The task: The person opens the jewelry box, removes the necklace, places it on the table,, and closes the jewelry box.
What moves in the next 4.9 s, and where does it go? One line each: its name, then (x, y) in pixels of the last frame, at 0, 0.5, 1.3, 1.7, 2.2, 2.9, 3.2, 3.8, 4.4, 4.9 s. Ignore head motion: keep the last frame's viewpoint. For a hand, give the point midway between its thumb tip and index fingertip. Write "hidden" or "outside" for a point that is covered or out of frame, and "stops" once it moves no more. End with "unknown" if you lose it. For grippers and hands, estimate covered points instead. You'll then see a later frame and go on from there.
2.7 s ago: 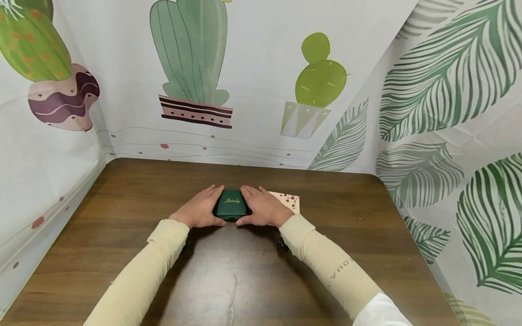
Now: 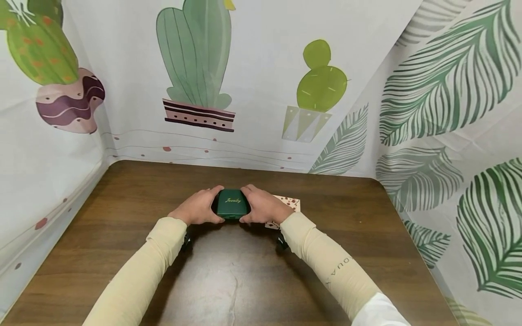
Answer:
green jewelry box lid with gold lettering: (232, 202) (232, 201) (232, 198) (232, 197) (232, 193) (232, 190) (232, 189) stops
left hand: (225, 206) (225, 205) (224, 202) (225, 201) (225, 197) (225, 194) (225, 192) (224, 189) stops
right hand: (241, 206) (241, 205) (241, 202) (241, 200) (242, 197) (243, 195) (242, 194) (242, 192) (241, 191) (235, 191)

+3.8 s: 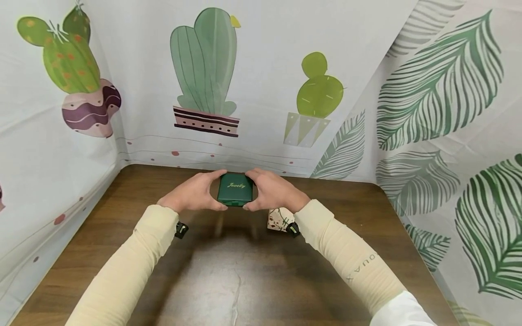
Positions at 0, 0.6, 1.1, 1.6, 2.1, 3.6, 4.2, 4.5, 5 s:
right hand: (245, 192) (244, 191) (239, 191) (238, 190) (238, 190) (239, 185) stops

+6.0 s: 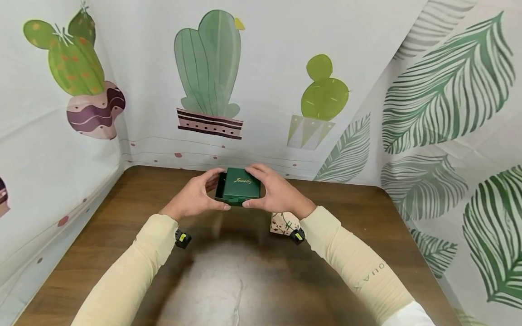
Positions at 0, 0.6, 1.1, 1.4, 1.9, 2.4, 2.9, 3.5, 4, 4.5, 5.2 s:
green jewelry box lid with gold lettering: (243, 182) (245, 182) (247, 182) (249, 182) (249, 183) (254, 182) (258, 182) (260, 182) (262, 183) stops
green jewelry box base with silver necklace: (231, 189) (230, 189) (230, 189) (229, 189) (227, 189) (227, 188) (227, 188) (224, 188) (223, 188) (221, 189) (219, 190)
left hand: (229, 189) (230, 189) (229, 189) (228, 189) (226, 189) (225, 189) (224, 188) (222, 188) (220, 188) stops
right hand: (245, 186) (247, 185) (250, 185) (251, 185) (252, 186) (257, 185) (261, 185) (263, 185) (266, 185) stops

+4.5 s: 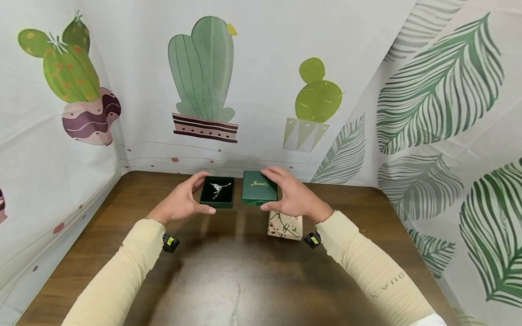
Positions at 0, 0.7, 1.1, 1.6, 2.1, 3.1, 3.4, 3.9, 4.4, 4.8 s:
green jewelry box base with silver necklace: (217, 192) (215, 194) (213, 198) (211, 201) (210, 203) (207, 207) (205, 208) (203, 209) stops
left hand: (215, 192) (213, 195) (212, 200) (209, 204) (209, 205) (205, 209) (203, 210) (202, 212) stops

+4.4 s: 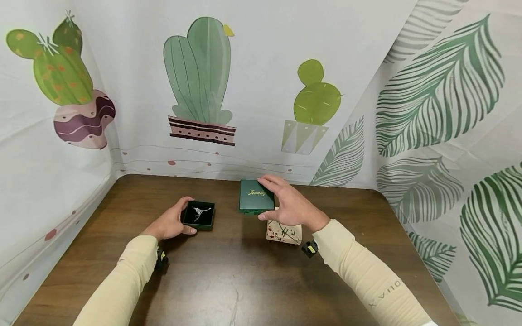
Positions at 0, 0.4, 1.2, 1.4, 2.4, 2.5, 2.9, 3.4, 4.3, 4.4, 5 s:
green jewelry box lid with gold lettering: (257, 195) (257, 194) (256, 194) (254, 194) (250, 195) (250, 195) (249, 195) (246, 197) (244, 203) (243, 204) (241, 209)
right hand: (260, 198) (260, 197) (259, 197) (258, 198) (254, 198) (253, 198) (252, 199) (250, 201) (248, 207) (248, 208) (246, 212)

